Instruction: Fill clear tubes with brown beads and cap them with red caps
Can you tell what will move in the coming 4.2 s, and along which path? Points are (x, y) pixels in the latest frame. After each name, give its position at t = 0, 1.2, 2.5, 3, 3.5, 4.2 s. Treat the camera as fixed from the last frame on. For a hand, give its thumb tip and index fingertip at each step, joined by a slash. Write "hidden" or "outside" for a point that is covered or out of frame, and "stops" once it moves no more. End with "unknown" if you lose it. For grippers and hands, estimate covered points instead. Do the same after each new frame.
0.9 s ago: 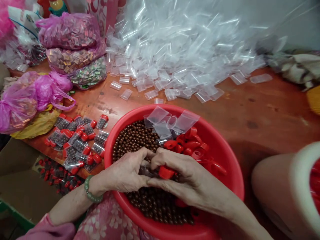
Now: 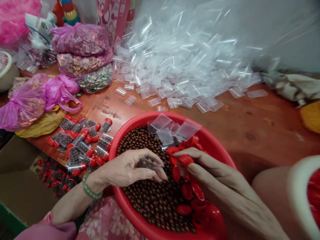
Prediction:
clear plastic tube: (146, 165) (144, 153) (143, 159) (144, 163) (139, 158) (145, 156)
red cap: (186, 161) (163, 157) hidden hidden hidden (181, 160)
left hand: (164, 174)/(163, 166) (171, 163)/(157, 161) (141, 171)/(161, 156) (150, 172)/(168, 162) (147, 167)/(159, 159) (160, 167)/(160, 161)
right hand: (185, 162)/(178, 153) (159, 165)/(160, 153) (164, 165)/(158, 164) (155, 160)/(145, 161) (154, 166)/(144, 161) (169, 165)/(165, 139)

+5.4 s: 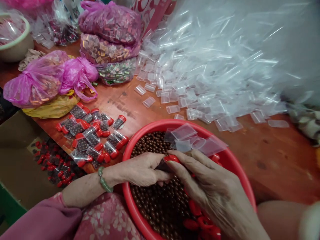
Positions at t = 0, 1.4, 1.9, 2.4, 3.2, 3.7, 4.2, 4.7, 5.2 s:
clear plastic tube: (164, 166) (163, 188) (86, 195) hidden hidden hidden hidden hidden hidden
red cap: (171, 159) (166, 176) (90, 185) hidden hidden hidden hidden hidden hidden
clear plastic tube: hidden hidden hidden (187, 139) (160, 165) (161, 168) (163, 171) (166, 175) (164, 167)
left hand: (171, 180)/(172, 177) (162, 163)/(168, 166) (89, 176)/(99, 193) unknown
right hand: (171, 163)/(161, 155) (163, 188)/(172, 167) (199, 161)/(202, 145) (184, 141)/(187, 133) (174, 167)/(162, 161) (151, 173)/(140, 167) (167, 179)/(154, 164) (186, 184)/(177, 182) (189, 191)/(177, 183)

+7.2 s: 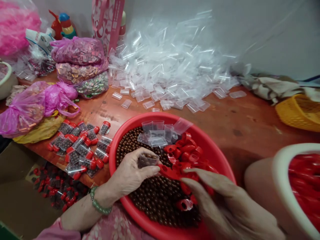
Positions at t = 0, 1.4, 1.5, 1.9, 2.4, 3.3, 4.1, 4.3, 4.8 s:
clear plastic tube: (148, 161) (158, 166) (158, 167) (155, 164) (151, 159) (152, 160) (146, 163) (143, 162) (178, 142)
red cap: (188, 177) (190, 163) (189, 161) (180, 158) (176, 146) (155, 150) (147, 152) (144, 150) (194, 135)
left hand: (171, 172)/(160, 164) (170, 177)/(171, 173) (171, 178)/(171, 173) (172, 181)/(169, 168) (153, 176)/(168, 157) (162, 169)/(169, 168) (157, 163)/(162, 168) (155, 161)/(159, 166) (133, 132)/(143, 140)
right hand: (183, 177)/(187, 175) (187, 168)/(191, 157) (186, 166)/(192, 154) (178, 163)/(184, 152) (175, 148)/(179, 138) (157, 152)/(154, 148) (144, 166)/(143, 145) (141, 168)/(143, 144) (153, 153)/(163, 133)

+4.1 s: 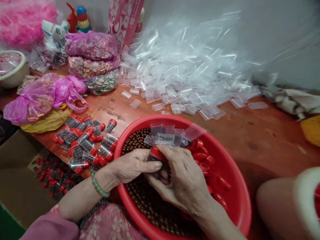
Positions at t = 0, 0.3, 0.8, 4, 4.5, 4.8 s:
clear plastic tube: (154, 165) (151, 163) (193, 146) hidden hidden hidden
red cap: (157, 153) (154, 151) (215, 140) hidden hidden hidden
clear plastic tube: hidden hidden hidden (164, 144) (162, 155) (157, 160)
left hand: (168, 166)/(171, 172) (166, 163)/(168, 170) (143, 131)/(153, 140) (36, 183)/(36, 186) (126, 165)/(132, 157) (130, 157)/(140, 153)
right hand: (150, 167)/(153, 145) (147, 169)/(152, 144) (161, 155)/(179, 135) (170, 149)/(164, 145) (163, 158)/(164, 155) (153, 170)/(147, 174)

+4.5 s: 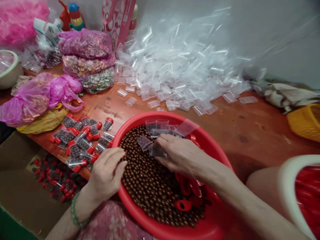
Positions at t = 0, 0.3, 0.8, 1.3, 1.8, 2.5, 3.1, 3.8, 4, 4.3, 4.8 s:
clear plastic tube: (158, 151) (153, 156) (142, 166) (155, 167) (157, 172) (149, 163) (156, 169) (159, 176) (160, 178) (159, 183) (153, 172)
red cap: (183, 205) (183, 205) (183, 205) (183, 205) (183, 205) (183, 205) (181, 196) (167, 171) (168, 172) (164, 177) (166, 171)
left hand: (123, 161)/(128, 153) (126, 154)/(136, 150) (132, 167)/(143, 144) (161, 176)/(166, 160) (159, 180)/(166, 176) (156, 170)/(160, 166) (168, 177)/(169, 175) (172, 186)/(176, 183) (169, 188)/(169, 187) (168, 191)/(167, 190) (166, 180)/(166, 182)
right hand: (159, 154)/(159, 151) (150, 166)/(143, 170) (144, 174)/(134, 162) (166, 177)/(155, 163) (169, 180)/(158, 171) (167, 177)/(165, 170) (185, 199)/(175, 195) (172, 180)/(167, 173) (172, 182)/(167, 175) (169, 184)/(161, 178) (190, 182)/(187, 164)

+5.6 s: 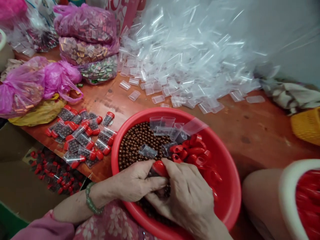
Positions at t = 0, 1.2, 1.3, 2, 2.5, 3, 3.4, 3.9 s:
clear plastic tube: (148, 151) hidden hidden (145, 157) (158, 166) (160, 158) (160, 166) (161, 165)
red cap: hidden hidden hidden hidden hidden hidden (196, 146) (178, 156)
left hand: (182, 186)/(175, 183) (66, 176)/(67, 167) (81, 171)/(84, 165) (138, 167)/(136, 144) (175, 175)/(169, 170) (169, 167)/(163, 159) (169, 173)/(173, 168) (167, 172)/(174, 168)
right hand: (148, 180)/(158, 157) (144, 159)/(138, 158) (141, 162)/(135, 160) (144, 165)/(135, 150) (170, 176)/(159, 159) (176, 174)/(182, 172) (188, 167)/(194, 151) (175, 158)/(179, 163)

